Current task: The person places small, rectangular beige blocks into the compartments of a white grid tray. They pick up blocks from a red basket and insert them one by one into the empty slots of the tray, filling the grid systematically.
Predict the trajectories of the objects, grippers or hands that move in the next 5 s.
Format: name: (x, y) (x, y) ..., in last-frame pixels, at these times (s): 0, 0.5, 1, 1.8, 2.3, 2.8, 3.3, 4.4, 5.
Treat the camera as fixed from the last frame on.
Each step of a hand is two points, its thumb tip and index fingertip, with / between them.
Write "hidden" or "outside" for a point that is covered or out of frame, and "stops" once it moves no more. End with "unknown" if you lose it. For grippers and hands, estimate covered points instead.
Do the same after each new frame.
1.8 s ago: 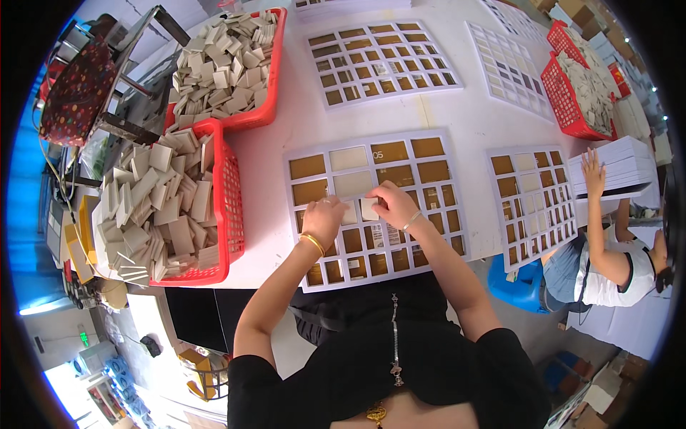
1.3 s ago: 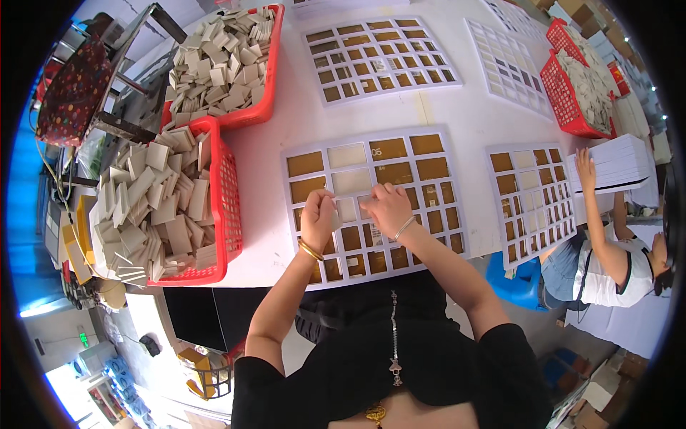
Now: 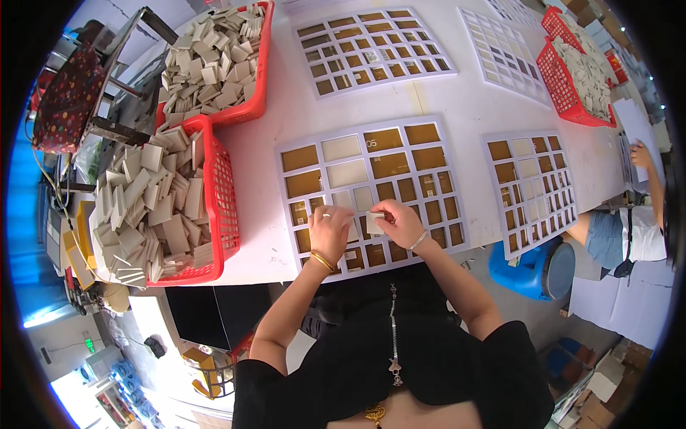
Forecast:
white grid tray: (370, 198) (370, 198) (370, 198) (427, 174) (530, 175) stops
white grid tray: (373, 49) (373, 49) (373, 49) (373, 49) (373, 49) (373, 49) (365, 49) (362, 200) (365, 196)
small beige block: (375, 223) (370, 226) (370, 226) (430, 207) hidden hidden hidden hidden hidden
left hand: (344, 224)/(349, 213) (344, 246)/(354, 237) (331, 242)/(334, 228) (347, 217)/(335, 201) (396, 151)/(382, 134) (303, 128)/(288, 108) (312, 124)/(294, 107) (295, 284)/(281, 274) (212, 243)/(211, 234)
right hand: (378, 220)/(376, 211) (373, 221)/(372, 216) (378, 232)/(375, 226) (507, 198)/(522, 192) (563, 182)/(585, 178) (469, 89)/(470, 89) (452, 84)/(459, 87) (486, 219)/(495, 200) (466, 226)/(468, 209)

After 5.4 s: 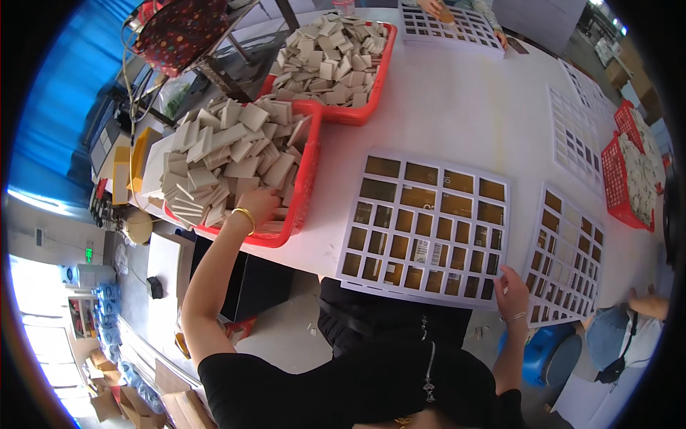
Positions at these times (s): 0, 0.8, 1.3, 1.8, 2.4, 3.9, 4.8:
large beige block: hidden (415, 243) (435, 222) (426, 192) (424, 194) (431, 197) (431, 197)
large beige block: hidden (429, 249) (442, 241) (483, 213) (459, 173) (431, 172) (437, 175)
left hand: (270, 212)/(272, 204) (413, 252)/(406, 250) (420, 225)/(425, 239) (412, 191)/(415, 183) (410, 219)/(417, 211) (335, 98)/(326, 90) (335, 74)/(328, 76)
right hand: (497, 281)/(503, 268) (421, 264)/(427, 233) (431, 253)/(441, 228) (482, 228)/(491, 221) (463, 185)/(468, 179) (425, 194)/(427, 191) (426, 195)/(426, 188)

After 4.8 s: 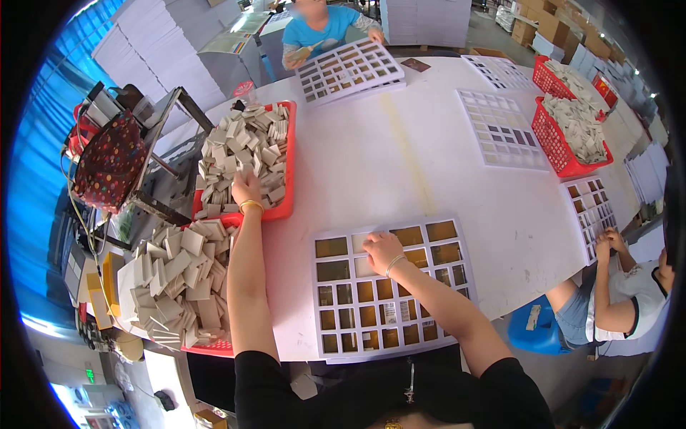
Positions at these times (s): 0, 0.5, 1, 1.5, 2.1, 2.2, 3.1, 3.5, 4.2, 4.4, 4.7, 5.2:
small beige block: hidden (336, 242) (372, 275) (366, 288) stops
small beige block: hidden (319, 239) (325, 297) (336, 305) (376, 285) (384, 281) (386, 287) stops
small beige block: hidden (307, 225) (309, 290) (319, 302) (349, 296) (353, 296) (369, 311) stops
left hand: (250, 171)/(245, 174) (300, 226)/(311, 221) (309, 288)/(314, 285) (322, 300)/(324, 298) (351, 302)/(346, 294) (351, 302)/(346, 294) (363, 315)/(371, 300) (356, 323)/(368, 314) (226, 296)/(217, 287) (240, 295)/(225, 286) (246, 255)/(239, 255) (263, 201)/(257, 193)
right hand: (370, 255)/(368, 248) (357, 252)/(355, 244) (377, 279)/(369, 264) (369, 285)/(371, 279) (382, 291)/(378, 273) (388, 286)/(385, 266) (391, 283)/(389, 276) (391, 285)/(386, 279) (391, 293)/(390, 289) stops

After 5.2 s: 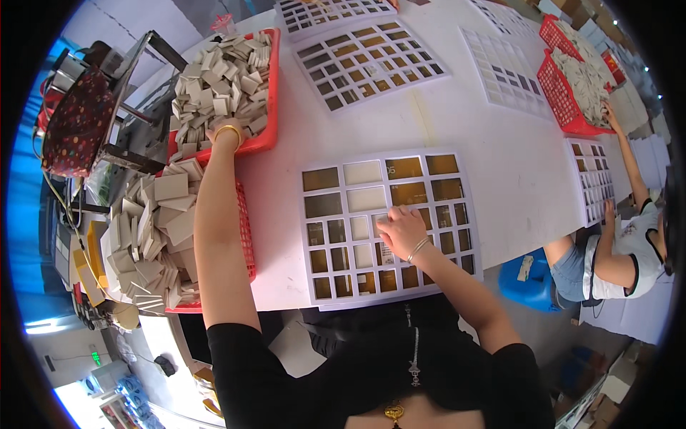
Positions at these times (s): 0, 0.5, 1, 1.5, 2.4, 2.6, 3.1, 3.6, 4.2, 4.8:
white grid tray: (387, 226) (387, 226) (387, 226) (387, 226) (397, 212) (471, 202) (532, 199) stops
small beige block: hidden (372, 192) (389, 248) (383, 252) (405, 246) (405, 246) hidden hidden hidden hidden
large beige block: hidden hidden hidden hidden hidden hidden hidden hidden (174, 230) (364, 207)
large beige block: hidden hidden hidden hidden hidden hidden hidden hidden (183, 203) (433, 182)
left hand: (244, 136)/(237, 129) (365, 188)/(363, 178) (319, 245)/(318, 241) (300, 264)/(296, 258) (309, 262)/(303, 244) (393, 248)/(391, 225) (390, 254)/(395, 237) (198, 229)/(188, 194) (181, 225)/(172, 213) (356, 207)/(355, 200)
right hand: (385, 235)/(384, 229) (380, 214)/(382, 196) (393, 247)/(387, 233) (390, 251)/(387, 249) (489, 219)/(493, 213) (551, 204)/(553, 201) (549, 200)/(563, 191) (471, 184)/(478, 162) (411, 224)/(410, 201) (432, 189)/(439, 179)

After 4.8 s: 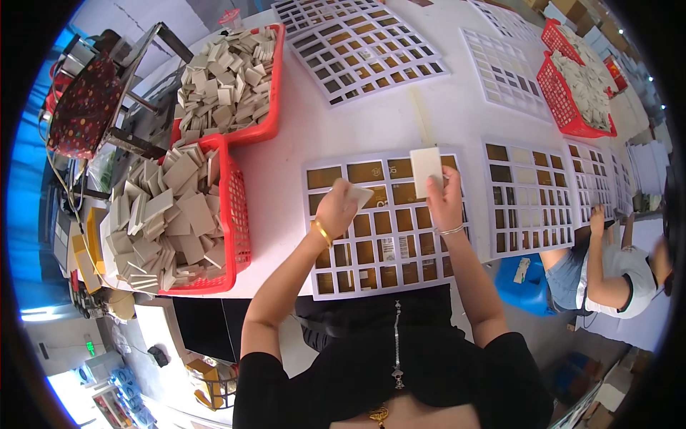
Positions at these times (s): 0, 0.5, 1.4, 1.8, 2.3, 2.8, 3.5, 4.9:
large beige block: (359, 196) (374, 193) (367, 198) stops
large beige block: (427, 172) (412, 161) (360, 173) stops
small beige block: hidden hidden hidden hidden hidden hidden (352, 214) (379, 225)
small beige block: hidden hidden hidden hidden hidden hidden (329, 217) (362, 227)
left hand: (352, 196)/(351, 190) (369, 202)/(376, 178) (372, 219)/(374, 211) (263, 109)/(250, 96) (258, 111)/(256, 96) (228, 84)/(229, 84) (339, 217)/(340, 217) (359, 222)/(351, 216)
right hand: (427, 180)/(434, 171) (423, 169)/(426, 156) (376, 181)/(371, 178) (379, 190)/(370, 178) (378, 195)/(370, 181) (375, 192)/(369, 181) (369, 223)/(369, 203) (379, 226)/(378, 219)

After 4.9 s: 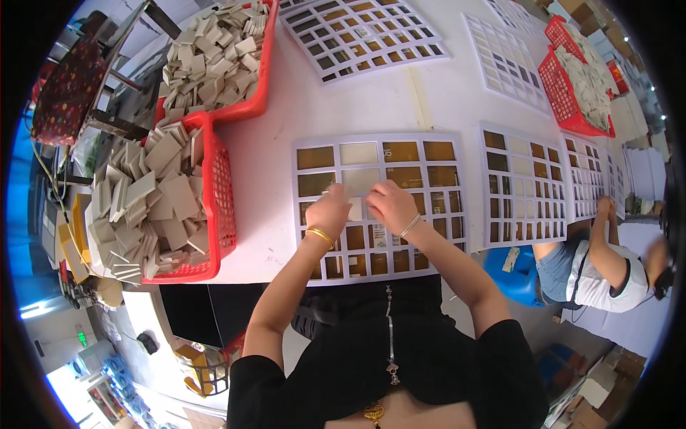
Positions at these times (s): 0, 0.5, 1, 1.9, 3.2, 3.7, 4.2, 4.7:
white grid tray: (378, 206) (378, 206) (378, 206) (378, 206) (397, 203) (530, 191) stops
small beige block: hidden (362, 210) (380, 234) (375, 237) (395, 230) (395, 230) hidden hidden
small beige block: hidden (349, 221) (331, 226) (352, 238) (374, 233) (374, 233) hidden hidden
left hand: (350, 203)/(342, 197) (361, 228)/(356, 215) (339, 226)/(334, 217) (346, 238)/(344, 236) (327, 243)/(318, 222) (385, 170)/(386, 159) (313, 115)/(302, 97) (310, 103)/(294, 91)
right hand: (371, 209)/(370, 202) (361, 216)/(363, 206) (384, 233)/(379, 224) (380, 239)/(382, 235) (475, 212)/(489, 202) (549, 177)/(572, 171) (446, 96)/(458, 83) (448, 94)/(456, 80)

